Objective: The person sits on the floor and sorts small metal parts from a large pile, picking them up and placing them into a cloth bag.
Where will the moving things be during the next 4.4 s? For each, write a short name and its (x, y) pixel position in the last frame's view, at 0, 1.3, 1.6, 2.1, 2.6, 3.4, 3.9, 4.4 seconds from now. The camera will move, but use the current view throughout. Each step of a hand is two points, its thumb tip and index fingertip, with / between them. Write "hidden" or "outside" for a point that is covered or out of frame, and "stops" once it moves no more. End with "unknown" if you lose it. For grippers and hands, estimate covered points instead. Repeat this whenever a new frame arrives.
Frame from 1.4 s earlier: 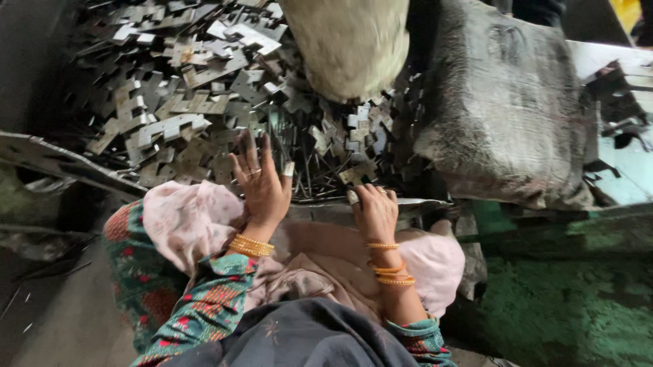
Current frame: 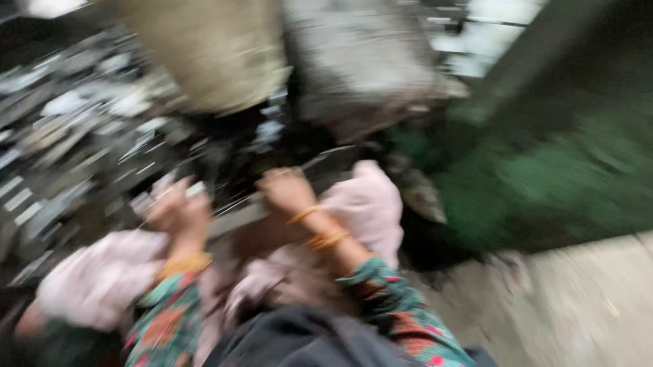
left hand: (193, 196)/(186, 181) (150, 188)/(89, 188) (140, 187)/(90, 175) (215, 173)/(166, 160) (212, 163)/(162, 156) (216, 126)/(172, 126) (252, 112)/(223, 86) (224, 134)/(220, 140)
right hand: (268, 192)/(264, 188) (269, 199)/(275, 188) (272, 204)/(277, 187) (271, 198)/(281, 188) (272, 184)/(284, 179) (258, 135)/(272, 106) (279, 141)/(271, 107) (276, 126)/(301, 79)

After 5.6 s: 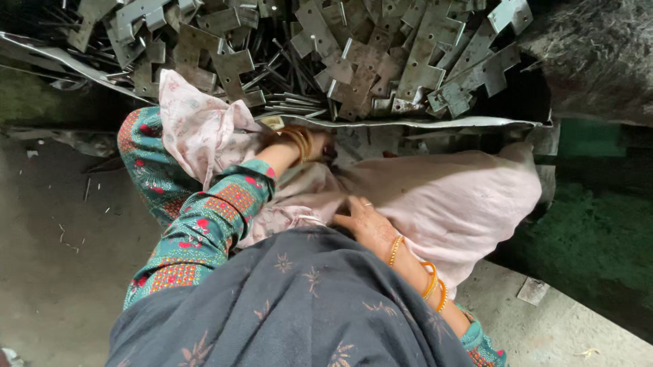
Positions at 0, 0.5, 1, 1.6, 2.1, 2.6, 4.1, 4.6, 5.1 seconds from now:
left hand: (328, 155)/(328, 148) (346, 154)/(360, 136) unknown
right hand: (342, 238)/(334, 226) (341, 236)/(333, 226) (393, 211)/(383, 184) (319, 108)/(323, 74) (285, 91)/(284, 68) (247, 77)/(249, 65) (236, 28)/(217, 6) outside outside

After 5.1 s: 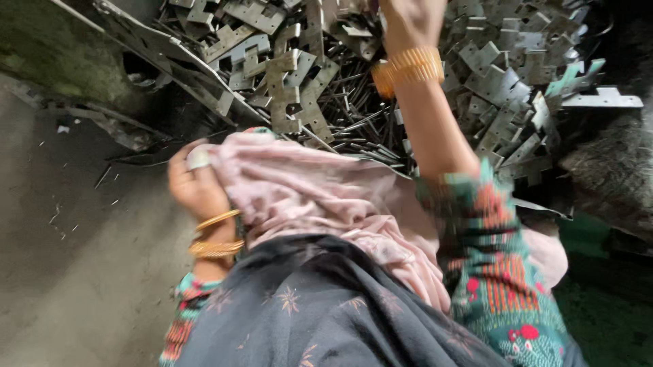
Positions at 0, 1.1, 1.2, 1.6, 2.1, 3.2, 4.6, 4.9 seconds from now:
notched steel hinge leaf: hidden (388, 124) (347, 125) (504, 182) (477, 181) (361, 111) (417, 151) (426, 160)
notched steel hinge leaf: hidden hidden hidden hidden hidden (159, 99) (405, 168) (426, 167)
left hand: (203, 159)/(201, 150) (270, 189)/(278, 186) (263, 171)/(270, 166) (428, 65)/(421, 52) (410, 118)/(395, 107) (124, 111)/(121, 117) (383, 169)/(389, 159) (326, 118)/(324, 119)
right hand: (391, 0)/outside (349, 126)/(352, 127) (359, 123)/(359, 122) (516, 166)/(504, 157) (475, 168)/(473, 150) (355, 115)/(358, 111) (426, 156)/(447, 127) (453, 179)/(454, 165)

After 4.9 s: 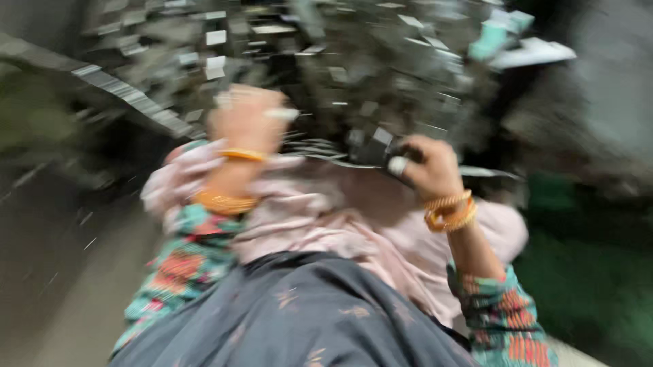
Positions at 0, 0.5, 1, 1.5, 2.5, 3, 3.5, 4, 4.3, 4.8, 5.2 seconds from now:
notched steel hinge leaf: (373, 146) outside (642, 108) (605, 129) (605, 129) hidden hidden hidden hidden hidden hidden
notched steel hinge leaf: (373, 153) outside (643, 110) (606, 132) (606, 132) hidden hidden hidden hidden hidden hidden
notched steel hinge leaf: hidden (269, 37) (320, 88) (304, 90) (383, 134) (351, 167) outside hidden hidden hidden (612, 119)
notched steel hinge leaf: hidden hidden hidden hidden hidden hidden (240, 51) (289, 87) (233, 87) (253, 92) (488, 102)
left hand: (275, 117)/(274, 118) (247, 52)/(236, 19) (223, 135)/(214, 118) (269, 94)/(265, 86) (359, 147)/(352, 127) (281, 119)/(281, 121) (206, 75)/(200, 74) (282, 76)/(282, 63) (178, 76)/(181, 62) (196, 104)/(198, 96) (319, 73)/(309, 71)
right hand: (407, 161)/(408, 147) (650, 96)/outside (318, 111)/(315, 108) (331, 98)/(331, 97) (387, 128)/(377, 108) (365, 175)/(365, 153) outside (497, 93)/(528, 55) (278, 115)/(270, 106) (295, 102)/(298, 101) (478, 88)/(483, 74)

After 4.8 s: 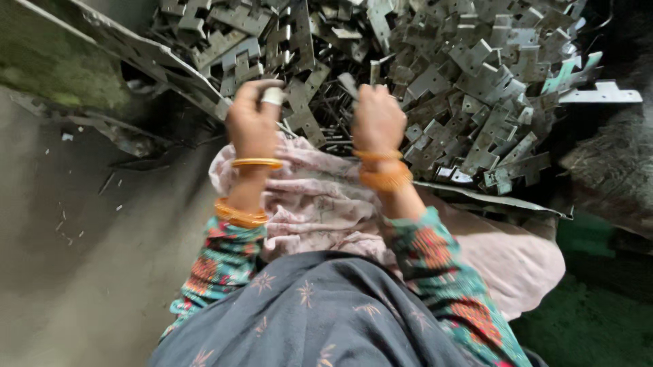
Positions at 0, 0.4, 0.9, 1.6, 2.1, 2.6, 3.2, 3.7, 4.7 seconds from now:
notched steel hinge leaf: (352, 87) (603, 118) (489, 120) (438, 128) (393, 145) outside outside outside outside
notched steel hinge leaf: hidden hidden (338, 68) (436, 95) (380, 158) outside outside stops
notched steel hinge leaf: hidden hidden hidden hidden (331, 80) (329, 72) (348, 106) (400, 103) (468, 139)
left hand: (274, 93)/(277, 85) (388, 72)/(376, 70) (304, 55)/(286, 44) (420, 64)/(424, 55) (369, 167)/(372, 154) (300, 60)/(296, 43) (281, 111)/(276, 109) (345, 75)/(340, 70) (424, 84)/(414, 73)
right hand: (363, 99)/(366, 98) (583, 102)/(587, 89) (510, 100)/(502, 89) (459, 119)/(435, 104) (397, 150)/(404, 129) outside (363, 122)/(354, 107) (416, 116)/(410, 100) (470, 126)/(468, 114)

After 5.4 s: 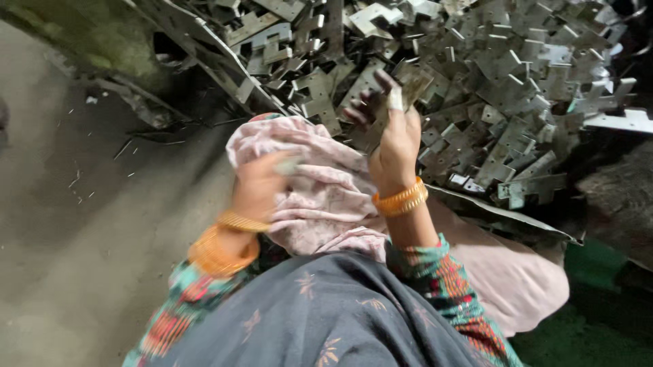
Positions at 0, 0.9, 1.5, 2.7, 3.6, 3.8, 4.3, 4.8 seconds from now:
notched steel hinge leaf: (393, 97) (411, 91) (431, 130) hidden outside outside hidden hidden
notched steel hinge leaf: hidden hidden hidden (385, 50) (415, 122) (384, 97) (418, 130) (408, 45)
left hand: (280, 174)/(291, 158) (376, 101)/(374, 75) (406, 120)/(405, 108) (342, 54)/(337, 51) (390, 118)/(393, 106) (364, 101)/(366, 91) (369, 141)/(374, 120) (317, 107)/(319, 100)
right hand: (400, 93)/(387, 81) (420, 106)/(420, 96) (452, 118)/(428, 106) unknown

